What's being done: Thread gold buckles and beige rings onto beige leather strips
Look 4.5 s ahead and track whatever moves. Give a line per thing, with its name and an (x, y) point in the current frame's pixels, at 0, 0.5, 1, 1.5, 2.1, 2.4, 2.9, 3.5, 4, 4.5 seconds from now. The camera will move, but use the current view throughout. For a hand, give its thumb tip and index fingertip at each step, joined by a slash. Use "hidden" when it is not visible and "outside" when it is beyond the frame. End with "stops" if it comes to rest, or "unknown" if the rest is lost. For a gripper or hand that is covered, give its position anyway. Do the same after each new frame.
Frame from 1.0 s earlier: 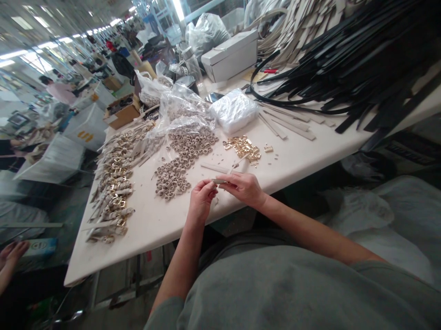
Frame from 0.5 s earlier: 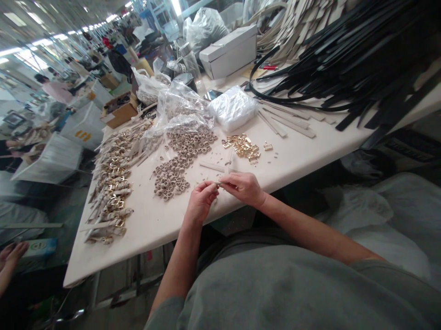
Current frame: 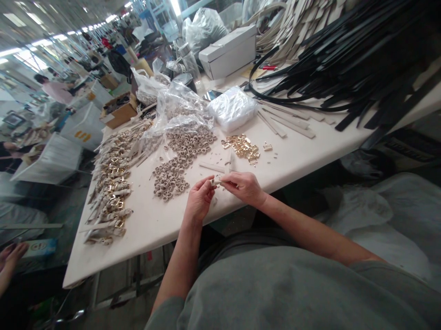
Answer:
beige leather strip with gold buckle: (219, 181) (220, 181) (215, 178) (217, 178) (210, 172) (211, 175) (211, 174) (210, 172) (206, 177) (205, 177)
right hand: (221, 183)/(219, 184) (221, 185)/(219, 187) (222, 182)/(215, 175) (227, 185)/(214, 166) (219, 185)/(212, 175) (217, 186)/(218, 175) (218, 183)/(218, 180) (220, 184)/(222, 179) (221, 182)/(211, 183) (213, 184)/(213, 192)

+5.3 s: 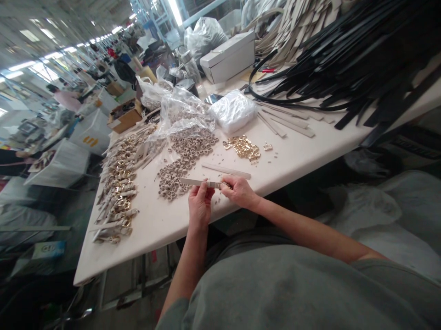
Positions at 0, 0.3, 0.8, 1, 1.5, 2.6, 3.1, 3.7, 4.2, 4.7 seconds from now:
beige leather strip: (272, 126) (272, 126) (272, 126) (272, 126) (272, 126) (272, 126) (272, 126) (279, 118) (221, 186) (226, 193)
left hand: (204, 182)/(204, 181) (213, 184)/(209, 182) (214, 184)/(210, 182) (217, 184)/(214, 181) (218, 183)/(219, 182) (136, 154)/(136, 158) (162, 172)/(157, 167) (192, 198)/(191, 194) (201, 187)/(207, 177) (198, 191)/(199, 186)
right hand: (221, 185)/(224, 192) (221, 185)/(224, 191) (221, 184)/(225, 191) (221, 184)/(224, 191) (220, 185)/(225, 193) (220, 186)/(218, 186) (256, 152)/(252, 150) (290, 115)/(290, 123) (250, 191)/(255, 197) (251, 187)/(254, 192)

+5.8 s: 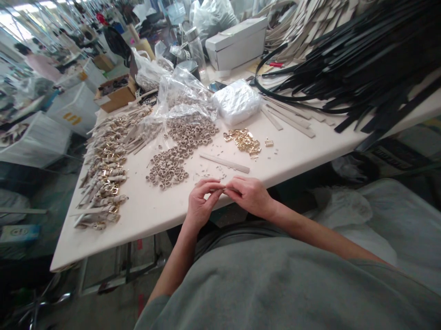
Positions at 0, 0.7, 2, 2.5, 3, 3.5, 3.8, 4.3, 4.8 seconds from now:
beige leather strip: (225, 188) (225, 188) (226, 193) (228, 194) (228, 193) (231, 204) (224, 212) (223, 214) (224, 191)
left hand: (221, 190)/(223, 187) (222, 189)/(225, 188) (211, 186)/(210, 181) (212, 186)/(211, 180) (214, 187)/(215, 185) (203, 185)/(201, 194) (199, 180)/(196, 188) (199, 182)/(196, 189) (206, 181)/(203, 179)
right hand: (225, 189)/(228, 194) (226, 189)/(230, 193) (226, 190)/(232, 202) (227, 188)/(232, 202) (226, 196)/(235, 202) (235, 205)/(233, 209) (220, 212)/(219, 216) (219, 212)/(216, 215) (228, 197)/(221, 187)

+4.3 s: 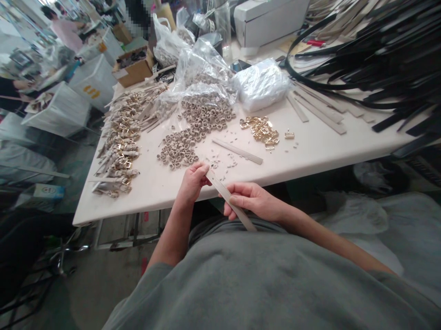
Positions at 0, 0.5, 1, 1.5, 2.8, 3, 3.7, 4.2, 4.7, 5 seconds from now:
beige leather strip: (230, 200) (234, 178) (236, 179) (230, 182) (247, 167) (247, 167) (237, 170) (239, 180) (237, 186) (235, 186)
small beige ring: hidden hidden hidden hidden (205, 130) (208, 143) (231, 167) (235, 178) hidden hidden
left hand: (210, 166)/(206, 172) (217, 165)/(214, 164) (212, 171)/(212, 164) (228, 174)/(224, 164) (205, 131)/(203, 132) (213, 138)/(205, 142) (233, 170)/(227, 168) (237, 182)/(232, 179) (242, 190)/(235, 186) (237, 188)/(235, 190)
right hand: (227, 197)/(223, 200) (237, 184)/(231, 173) (239, 184)/(235, 169) (230, 185)/(229, 181) (245, 167)/(246, 170) (244, 166)/(245, 169) (237, 172)/(238, 177) (241, 177)/(235, 166) (238, 182)/(232, 171) (233, 185)/(233, 189)

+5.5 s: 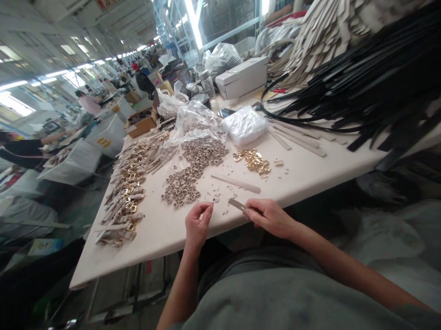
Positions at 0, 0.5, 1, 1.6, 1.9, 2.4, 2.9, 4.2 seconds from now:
beige leather strip: (243, 208) (274, 194) (270, 189) (264, 202) (253, 206) (244, 197) (240, 193) (236, 195)
gold buckle: hidden hidden (240, 155) (234, 164) (234, 173) (236, 188) (239, 190) (240, 197)
left hand: (212, 208)/(213, 207) (238, 180)/(238, 178) (238, 158)/(236, 159) (234, 163)/(233, 158) (234, 174)/(231, 169) (226, 186)/(225, 180) (238, 195)/(234, 190) (237, 195)/(237, 191)
right hand: (246, 210)/(251, 219) (265, 180)/(263, 186) (264, 183)/(264, 192) (254, 186)/(253, 196) (243, 187)/(239, 197) (238, 191)/(238, 202) (238, 195)/(237, 203) (242, 199)/(241, 203)

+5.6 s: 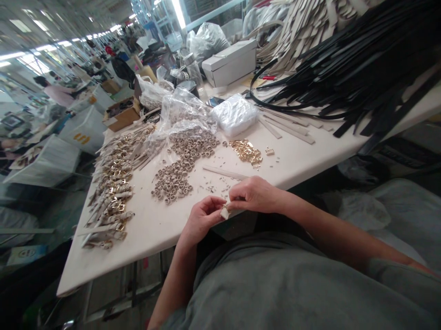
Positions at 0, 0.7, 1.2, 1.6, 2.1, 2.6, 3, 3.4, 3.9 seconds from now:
beige leather strip: (226, 210) (227, 187) (223, 171) (219, 174) (221, 176) (219, 180) (222, 185) stops
gold buckle: (227, 204) (225, 189) (227, 185) (225, 184) (225, 184) (223, 186) (226, 191) stops
small beige ring: hidden hidden hidden (188, 186) (209, 186) (217, 188) (221, 191) stops
left hand: (229, 212)/(226, 206) (226, 192)/(227, 192) (229, 192)/(229, 195) (188, 189)/(190, 186) (208, 184)/(211, 182) (220, 187)/(217, 186) (221, 190)/(220, 187) (224, 192)/(223, 190) (225, 191)/(222, 187)
right hand: (228, 206)/(237, 205) (223, 195)/(224, 198) (223, 186)/(220, 188) (222, 186)/(219, 189) (223, 185)/(223, 193) (223, 190)/(225, 198) (227, 196)/(235, 204) (228, 194)/(239, 202) (227, 191)/(237, 199)

